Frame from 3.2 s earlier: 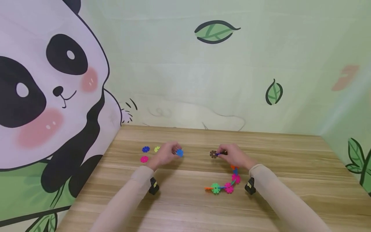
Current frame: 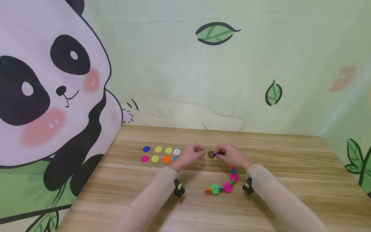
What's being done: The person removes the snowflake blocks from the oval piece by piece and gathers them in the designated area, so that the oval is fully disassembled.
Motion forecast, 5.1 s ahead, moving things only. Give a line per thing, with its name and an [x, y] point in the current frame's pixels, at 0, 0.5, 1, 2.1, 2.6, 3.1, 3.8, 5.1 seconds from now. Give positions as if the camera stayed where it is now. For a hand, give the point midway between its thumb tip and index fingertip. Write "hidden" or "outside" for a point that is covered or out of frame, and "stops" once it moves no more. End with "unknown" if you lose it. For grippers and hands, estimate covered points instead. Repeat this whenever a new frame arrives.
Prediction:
brown snowflake block: [211, 154] [210, 155] [210, 155] [208, 154] [207, 154] [205, 152] [198, 150] [189, 153]
left hand: [202, 149] [206, 151] [205, 151] [205, 151] [205, 151] [203, 149] [196, 146] [186, 151]

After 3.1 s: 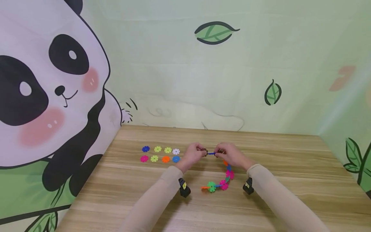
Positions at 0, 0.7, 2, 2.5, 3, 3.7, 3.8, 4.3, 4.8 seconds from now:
brown snowflake block: [205, 152] [198, 149] [189, 153] [190, 154] [189, 153] [190, 152] [190, 153] hidden hidden
left hand: [202, 149] [195, 146] [186, 151] [188, 152] [187, 151] [186, 150] [186, 149] [193, 151] [202, 153]

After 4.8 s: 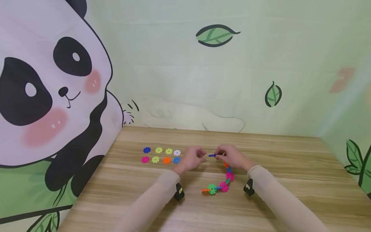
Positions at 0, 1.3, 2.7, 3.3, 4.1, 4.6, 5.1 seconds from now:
dark blue snowflake block: [212, 155] [209, 156] [200, 153] [192, 157] [189, 160] stops
left hand: [203, 154] [206, 154] [199, 152] [191, 154] [187, 158] stops

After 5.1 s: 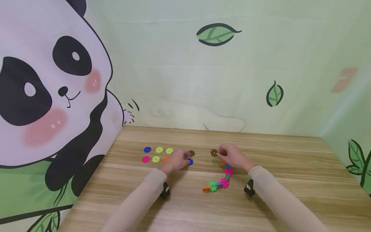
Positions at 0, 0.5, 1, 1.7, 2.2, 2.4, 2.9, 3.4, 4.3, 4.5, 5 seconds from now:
brown snowflake block: [214, 153] [213, 153] [213, 153] [211, 154] [210, 153] [210, 154] [209, 154] [208, 154] [207, 155] [206, 155] [197, 150]
left hand: [189, 156] [193, 154] [202, 150] [207, 151] [205, 149] [205, 150] [204, 150] [206, 150] [205, 151] [204, 151] [196, 146]

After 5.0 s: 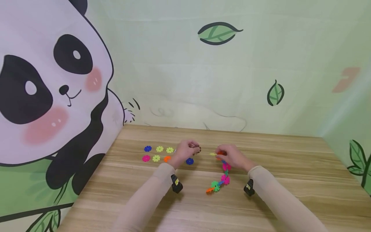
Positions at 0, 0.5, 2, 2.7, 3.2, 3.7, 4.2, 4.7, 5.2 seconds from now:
brown snowflake block: [198, 150] [177, 152] [143, 169] stops
left hand: [196, 146] [176, 148] [147, 162] [172, 154] [197, 152] [206, 155] stops

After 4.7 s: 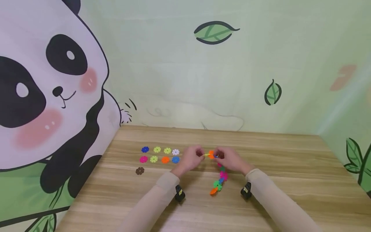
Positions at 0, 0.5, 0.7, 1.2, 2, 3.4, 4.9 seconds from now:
yellow snowflake block: [206, 155] [205, 155] [205, 156] [204, 153] [195, 144] [200, 153] hidden
left hand: [201, 153] [203, 154] [203, 155] [202, 152] [193, 142] [196, 150] [204, 151]

